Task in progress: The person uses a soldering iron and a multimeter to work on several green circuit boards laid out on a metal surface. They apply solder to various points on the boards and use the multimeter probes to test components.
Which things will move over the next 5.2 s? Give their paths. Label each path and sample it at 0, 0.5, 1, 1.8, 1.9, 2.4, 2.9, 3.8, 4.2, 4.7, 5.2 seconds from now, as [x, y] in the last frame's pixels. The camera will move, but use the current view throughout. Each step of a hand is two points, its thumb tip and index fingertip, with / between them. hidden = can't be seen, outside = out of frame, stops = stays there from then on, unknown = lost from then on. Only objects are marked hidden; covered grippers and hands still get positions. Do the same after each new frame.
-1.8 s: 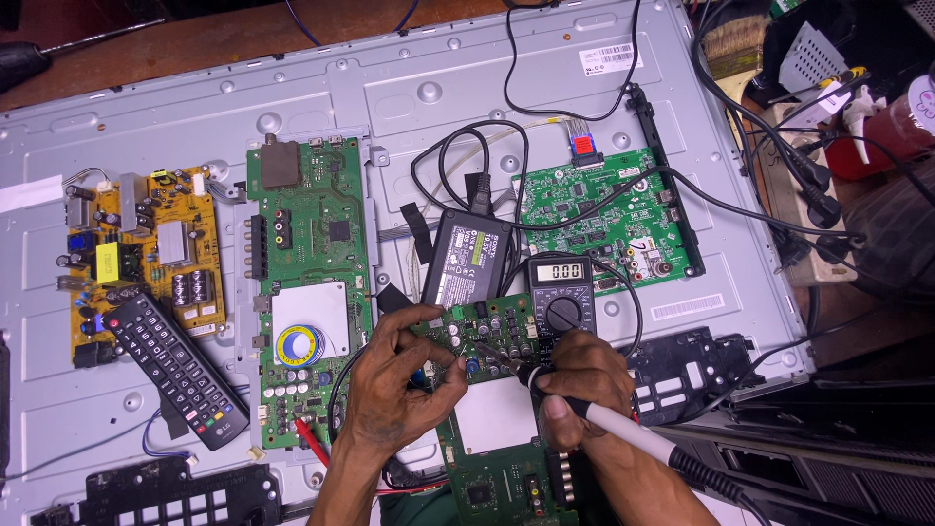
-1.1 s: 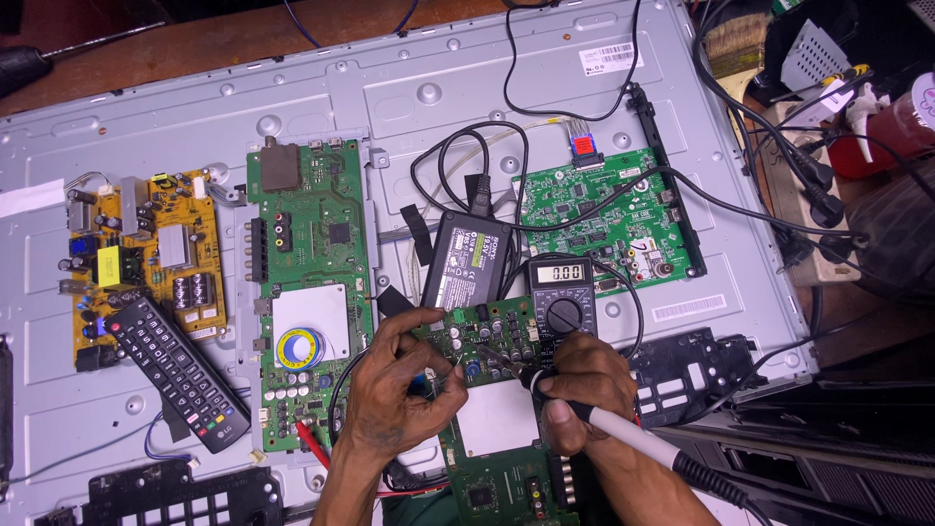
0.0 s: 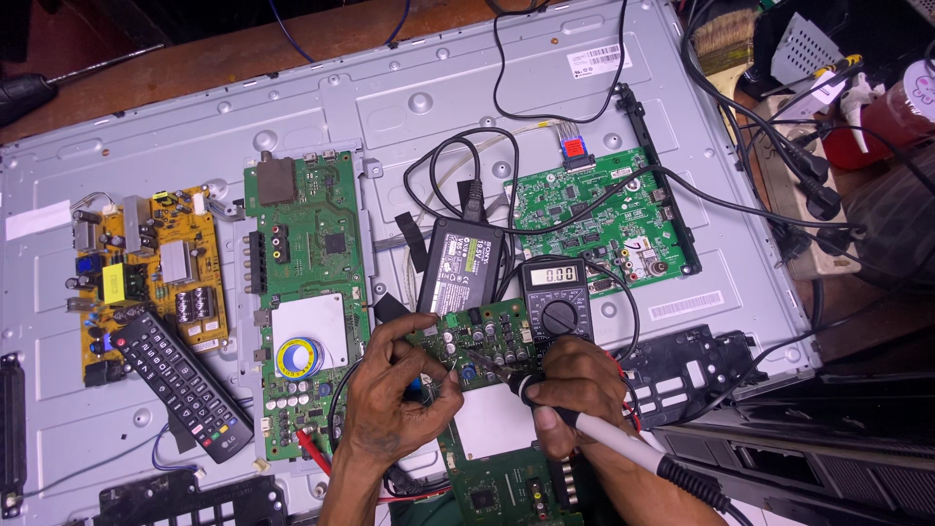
white and black soldering iron: [587, 424] [591, 427] [586, 422] [598, 424] [601, 420] [603, 412] [603, 404] [530, 303] [479, 245] [489, 283] [624, 356]
green circuit board with white heatsink: [497, 428] [502, 426] [500, 425] [497, 428] [497, 428] [486, 435] [473, 442] [481, 441] stops
left hand: [451, 374]/[439, 379] [454, 372]/[443, 375] [455, 368]/[443, 371] [452, 370]/[438, 377] [452, 371]/[439, 376] [443, 369]/[431, 373] [436, 373]/[421, 377] [438, 368]/[432, 382] stops
right hand: [540, 407]/[534, 391] [544, 406]/[535, 393] [538, 402]/[530, 390] [553, 404]/[546, 392] [560, 404]/[554, 391] [561, 398]/[553, 383] [559, 393]/[558, 379] [482, 283]/[488, 256] [441, 228]/[440, 203] [460, 272]/[459, 233] [593, 347]/[590, 332]

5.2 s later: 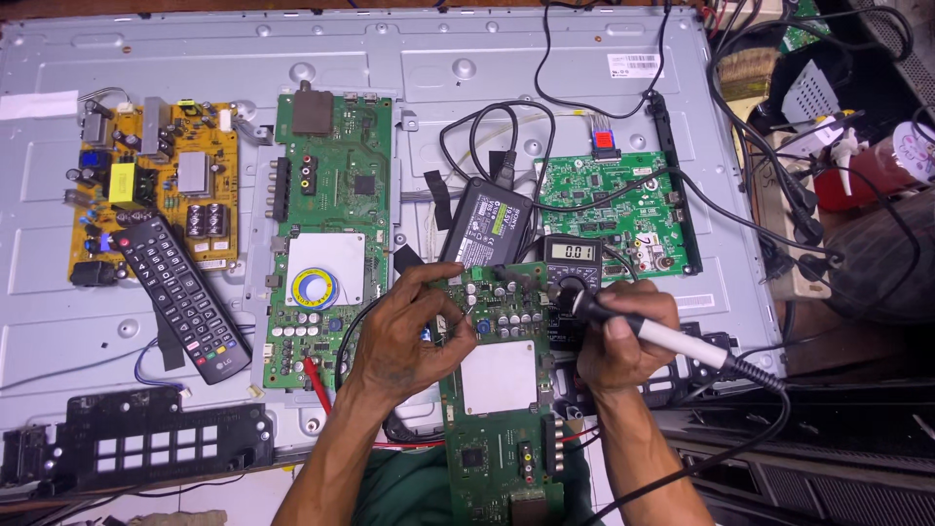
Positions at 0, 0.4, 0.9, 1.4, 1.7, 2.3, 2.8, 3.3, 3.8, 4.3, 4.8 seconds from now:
white and black soldering iron: [643, 329] [639, 348] [626, 359] [620, 357] [616, 355] [613, 354] [616, 357] [635, 365] [646, 361] [604, 257] [535, 166]
green circuit board with white heatsink: [500, 394] [499, 393] [511, 386] [517, 383] [514, 385] [512, 386] [513, 384] [513, 384] [518, 388] [512, 396] [503, 394]
left hand: [464, 319]/[460, 328] [464, 318]/[459, 329] [476, 318]/[462, 322] [480, 317]/[467, 324] [476, 316]/[464, 323] [478, 318]/[462, 323] [473, 317]/[460, 326] [470, 323]/[459, 326] [469, 333]/[460, 335] [463, 316]/[462, 330] [451, 299]/[449, 314]
right hand: [616, 317]/[611, 305] [606, 343]/[602, 332] [595, 346]/[588, 335] [590, 345]/[578, 337] [587, 343]/[575, 334] [582, 344]/[571, 331] [586, 346]/[574, 332] [606, 357]/[593, 340] [621, 357]/[611, 331] [572, 246]/[572, 220] [502, 160]/[499, 135]

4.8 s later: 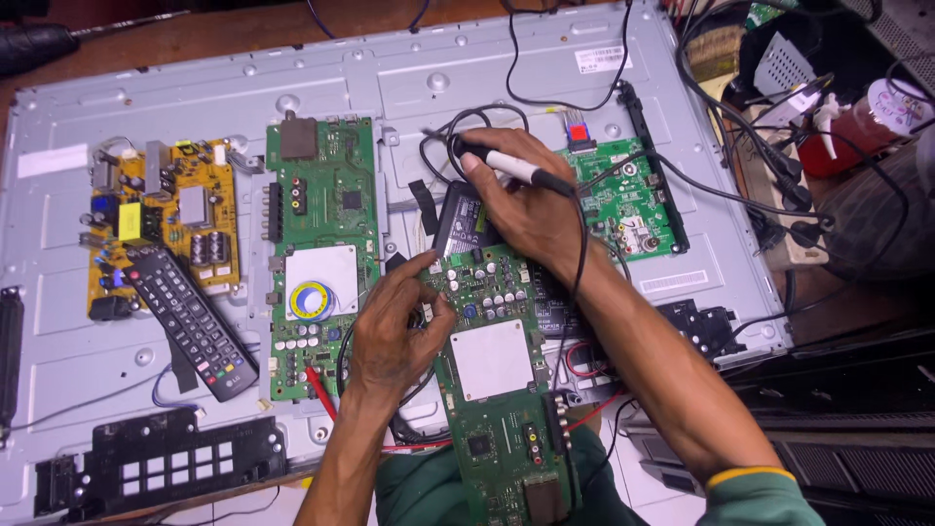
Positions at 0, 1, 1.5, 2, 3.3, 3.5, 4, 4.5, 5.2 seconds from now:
white and black soldering iron: [497, 159] [533, 282] [537, 296] [552, 299] [650, 361] [609, 353] [558, 324] [512, 334] [602, 350]
green circuit board with white heatsink: [495, 383] [498, 379] [495, 387] [501, 390] [481, 238] [508, 202] [486, 180] [491, 194] [493, 194]
left hand: [438, 296]/[437, 311] [439, 299]/[435, 307] [451, 295]/[443, 272] [457, 308]/[448, 265] [310, 252]/[300, 228] [353, 240]/[342, 221] [422, 264]/[373, 248] [438, 340]/[393, 286] [433, 354]/[430, 339]
right hand: [465, 157]/[459, 135] [507, 275]/[489, 256] [513, 282]/[497, 260] [530, 292]/[511, 268] [630, 396]/[608, 350] [582, 362]/[566, 322] [538, 333]/[523, 298] [489, 342]/[479, 311] [567, 378]/[596, 345]

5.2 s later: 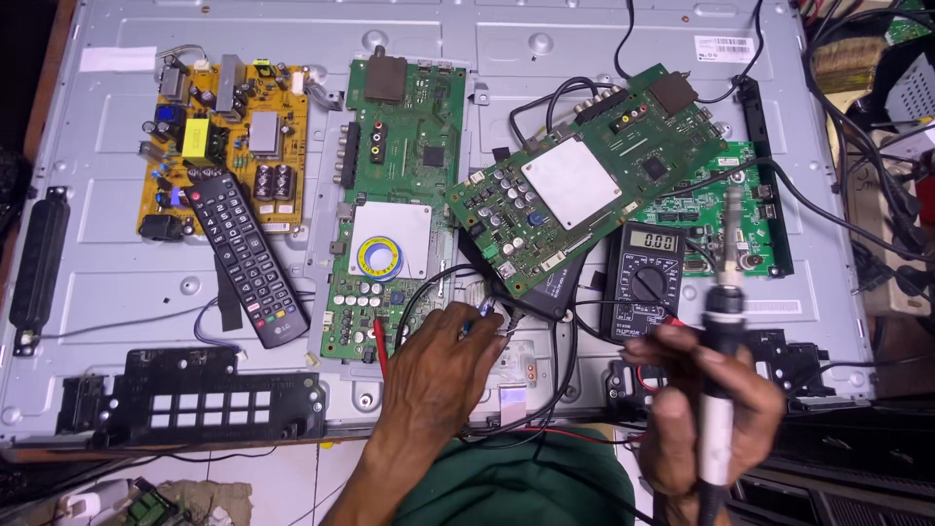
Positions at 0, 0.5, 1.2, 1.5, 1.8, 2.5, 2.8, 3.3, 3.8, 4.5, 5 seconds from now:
white and black soldering iron: [719, 373] [496, 308] [494, 328] [536, 355] [445, 339] [433, 338] [438, 338] [441, 339] [463, 346] [471, 350] [475, 348]
green circuit board with white heatsink: [396, 207] [396, 207] [396, 207] [396, 207] [394, 209] [396, 207] [397, 209] [396, 211] [399, 212] [412, 229] [411, 227]
left hand: [497, 339]/[497, 322] [482, 348]/[478, 339] [454, 378]/[444, 322] [326, 312]/[346, 289] [382, 327]/[341, 346] [340, 362]/[336, 347] [349, 343]/[350, 333] [360, 338]/[335, 313] [389, 336]/[320, 284] [399, 331]/[320, 274] [412, 308]/[379, 267]
right hand: [672, 397]/[708, 366] [511, 351]/[482, 282] [501, 345]/[502, 289] [505, 372]/[528, 327] [448, 354]/[416, 333] [443, 349]/[404, 319] [439, 353]/[414, 324] [436, 354]/[419, 326] [458, 365]/[442, 330] [463, 367]/[449, 332] [470, 365]/[451, 333]

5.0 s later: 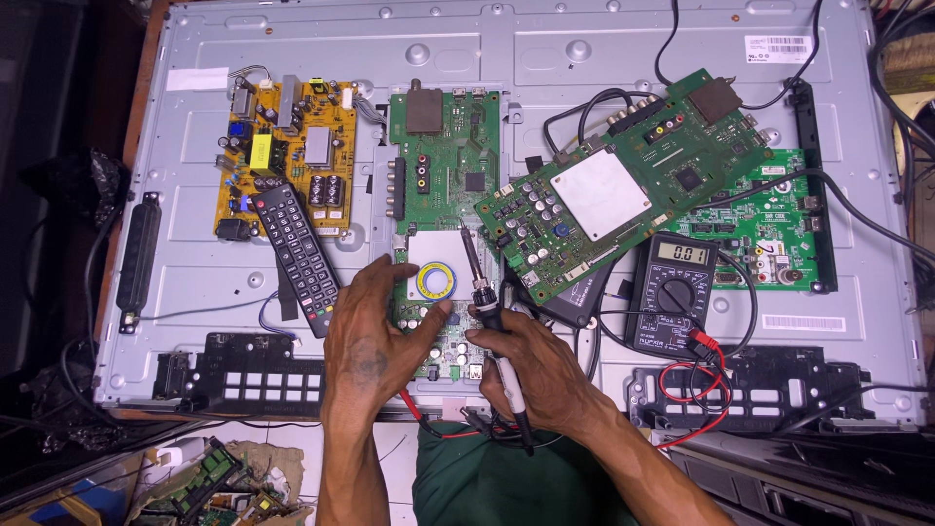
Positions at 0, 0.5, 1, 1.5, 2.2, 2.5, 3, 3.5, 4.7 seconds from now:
white and black soldering iron: [498, 348] [495, 351] [491, 340] [494, 342] [495, 348] [497, 345] [505, 346] [508, 350] [452, 316]
left hand: [442, 309]/[414, 270] [435, 304]/[409, 268] [410, 329]/[387, 298] [403, 349]/[404, 341] [438, 358]/[440, 349] [445, 349]/[447, 340] [437, 342]/[447, 336] [434, 345]/[435, 331] [460, 339]/[446, 348]
right hand: [494, 362]/[476, 334] [469, 368]/[473, 336] [472, 358]/[470, 325] [474, 357]/[469, 327] [475, 359]/[473, 340] [473, 355]/[476, 336] [481, 343]/[475, 334] [497, 358]/[480, 341] [480, 341]/[477, 296]

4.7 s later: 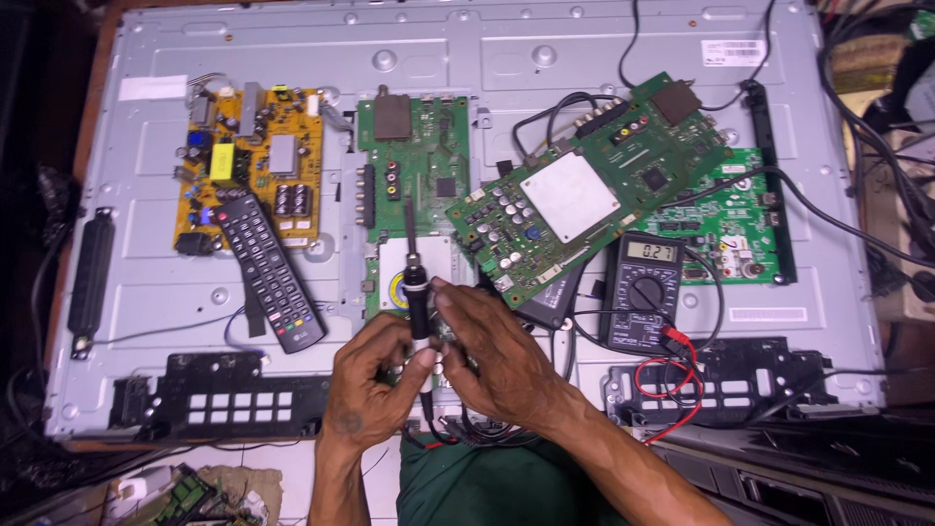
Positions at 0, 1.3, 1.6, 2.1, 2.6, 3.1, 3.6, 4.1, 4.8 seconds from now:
white and black soldering iron: [419, 324] [433, 341] [430, 352] [416, 364] [517, 375] [548, 352] [562, 336] [559, 341] [550, 349]
left hand: [429, 348]/[416, 358] [441, 374]/[421, 374] [443, 389]/[424, 385] [355, 400]/[381, 396] [385, 361]/[384, 321] [398, 346]/[413, 334] [410, 325]/[414, 308] [421, 333]/[414, 332] [421, 332]/[419, 327]
right hand: [449, 348]/[442, 302] [460, 368]/[436, 346] [446, 386]/[423, 352] [423, 366]/[408, 344] [496, 381]/[513, 336] [536, 368]/[530, 324] [551, 352]/[562, 296] [540, 352]/[552, 302] [530, 360]/[539, 313]

